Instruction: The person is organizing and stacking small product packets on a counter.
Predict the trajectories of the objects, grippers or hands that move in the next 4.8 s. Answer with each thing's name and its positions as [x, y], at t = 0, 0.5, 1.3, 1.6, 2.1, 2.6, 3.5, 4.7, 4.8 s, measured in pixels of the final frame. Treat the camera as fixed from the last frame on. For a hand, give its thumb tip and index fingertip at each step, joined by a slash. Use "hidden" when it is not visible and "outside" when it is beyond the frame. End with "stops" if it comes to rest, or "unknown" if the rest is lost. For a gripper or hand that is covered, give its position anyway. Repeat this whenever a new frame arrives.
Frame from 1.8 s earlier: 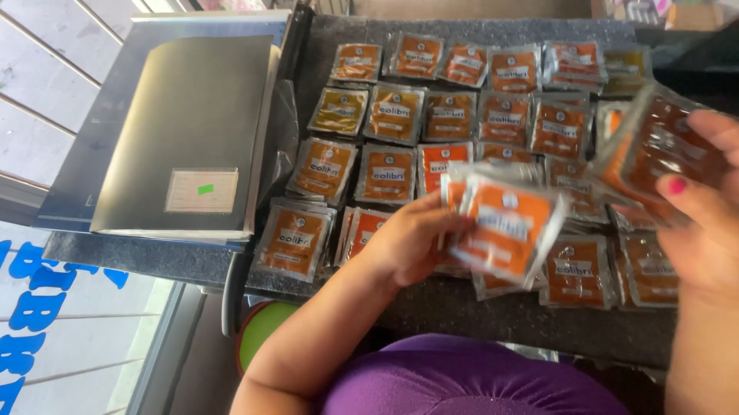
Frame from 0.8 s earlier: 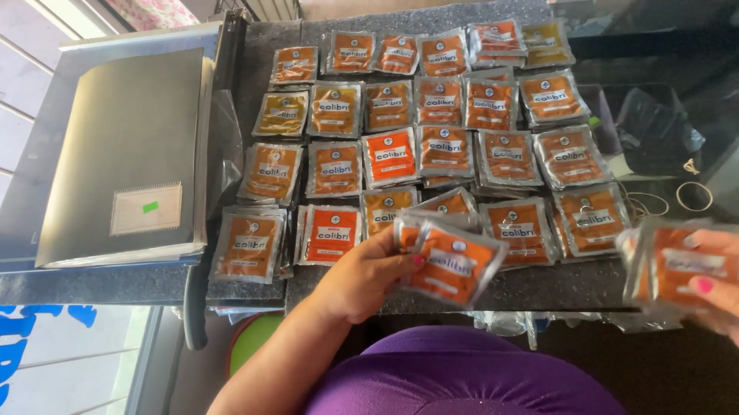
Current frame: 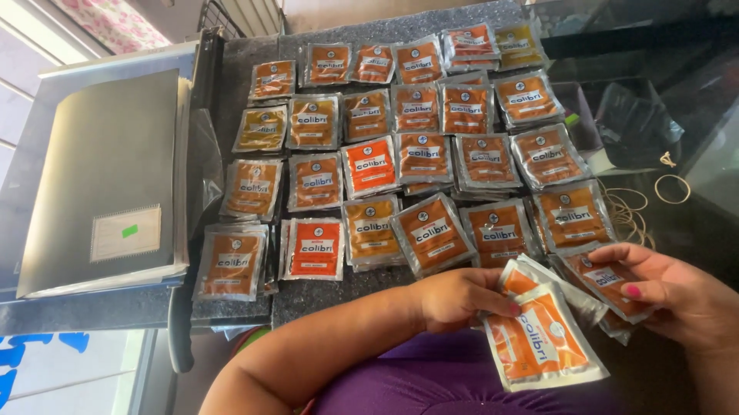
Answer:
stack of dark orange packets: [603, 282] [598, 270] [594, 268] [594, 265] hidden hidden [573, 269] stops
bunch of bright orange packets: [538, 329] [543, 338] [543, 330] [542, 325] [481, 307] [491, 344] [488, 340] [448, 329] [449, 330]
orange Colibri packet stack: [433, 234] [433, 234] [433, 234] [433, 234] [433, 234] [433, 234] [433, 234] [415, 203] [416, 199]
brown-orange Colibri packet stack: [499, 234] [499, 234] [499, 234] [499, 234] [499, 234] [499, 234] [485, 203] [498, 205] [498, 205]
left hand: [518, 313]/[541, 298] [524, 321]/[547, 309] [521, 311]/[539, 300] [522, 305]/[540, 294] [449, 294]/[472, 270] [474, 324]/[494, 314] [472, 321]/[496, 307] [431, 313]/[446, 309] [431, 313]/[448, 308]
right hand: [625, 290]/[593, 259] [619, 272]/[590, 249] [595, 285]/[593, 250] [597, 288]/[603, 249] [540, 276]/[543, 243] [502, 270]/[513, 239] [493, 236]/[480, 214] [427, 240]/[414, 216] [426, 235]/[414, 211]

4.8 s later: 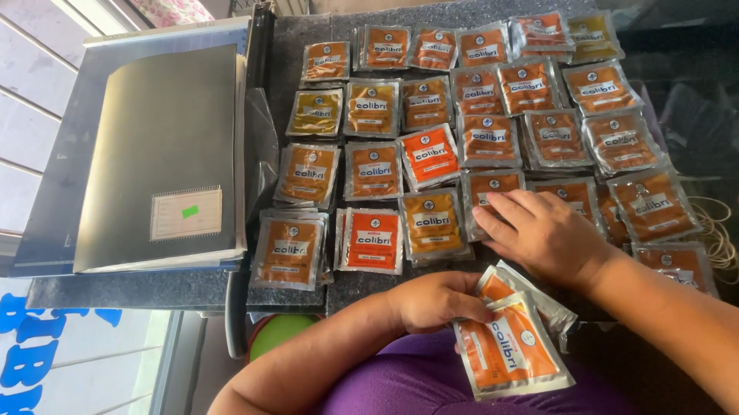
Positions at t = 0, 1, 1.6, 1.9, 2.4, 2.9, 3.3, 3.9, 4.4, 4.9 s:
bunch of bright orange packets: [512, 337] [463, 343] [468, 292] [452, 252] [431, 245] [429, 243] [427, 240] [425, 241] [438, 244] [449, 247]
small stack of orange packets: hidden hidden hidden hidden [469, 247] [402, 282] [379, 295] [468, 274] [532, 282] [495, 283]
mustard yellow Colibri packet stack: [433, 224] [428, 204] [422, 189] stops
left hand: [493, 318]/[508, 313] [441, 325]/[455, 317] [430, 282]/[447, 270] [421, 259]/[435, 230] [418, 266]/[429, 226] [427, 279]/[426, 243] [431, 284]/[429, 250] [411, 254]/[426, 230] [419, 267]/[428, 230] [405, 254]/[423, 227]
right hand: [488, 236]/[478, 211] [426, 247]/[411, 211] [442, 227]/[432, 190] [504, 258]/[496, 250] [533, 255]/[528, 252] [484, 273]/[487, 265] [452, 283]/[471, 265] [521, 272]/[531, 246] [568, 280]/[611, 248] [488, 261]/[486, 257]

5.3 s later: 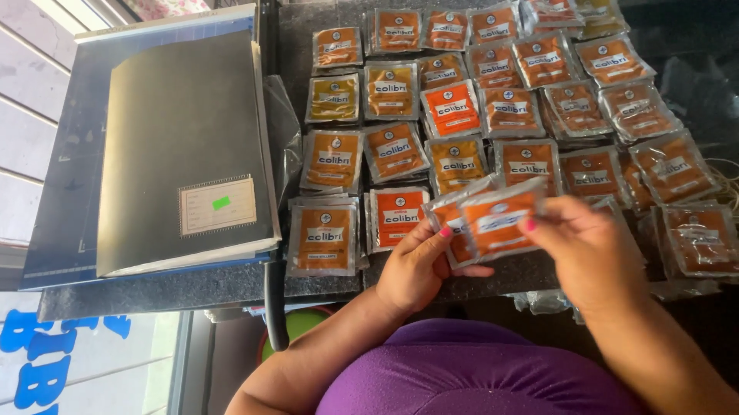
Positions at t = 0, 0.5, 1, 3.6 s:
bunch of bright orange packets: [487, 221] [603, 235] [587, 239] [695, 258]
left hand: [448, 230]/[466, 214] [459, 237]/[477, 225] [460, 243]/[478, 237] [635, 200]/[588, 6]
right hand: [525, 224]/[522, 221] [636, 238]/[662, 216] [609, 241]/[640, 222] [641, 146]/outside

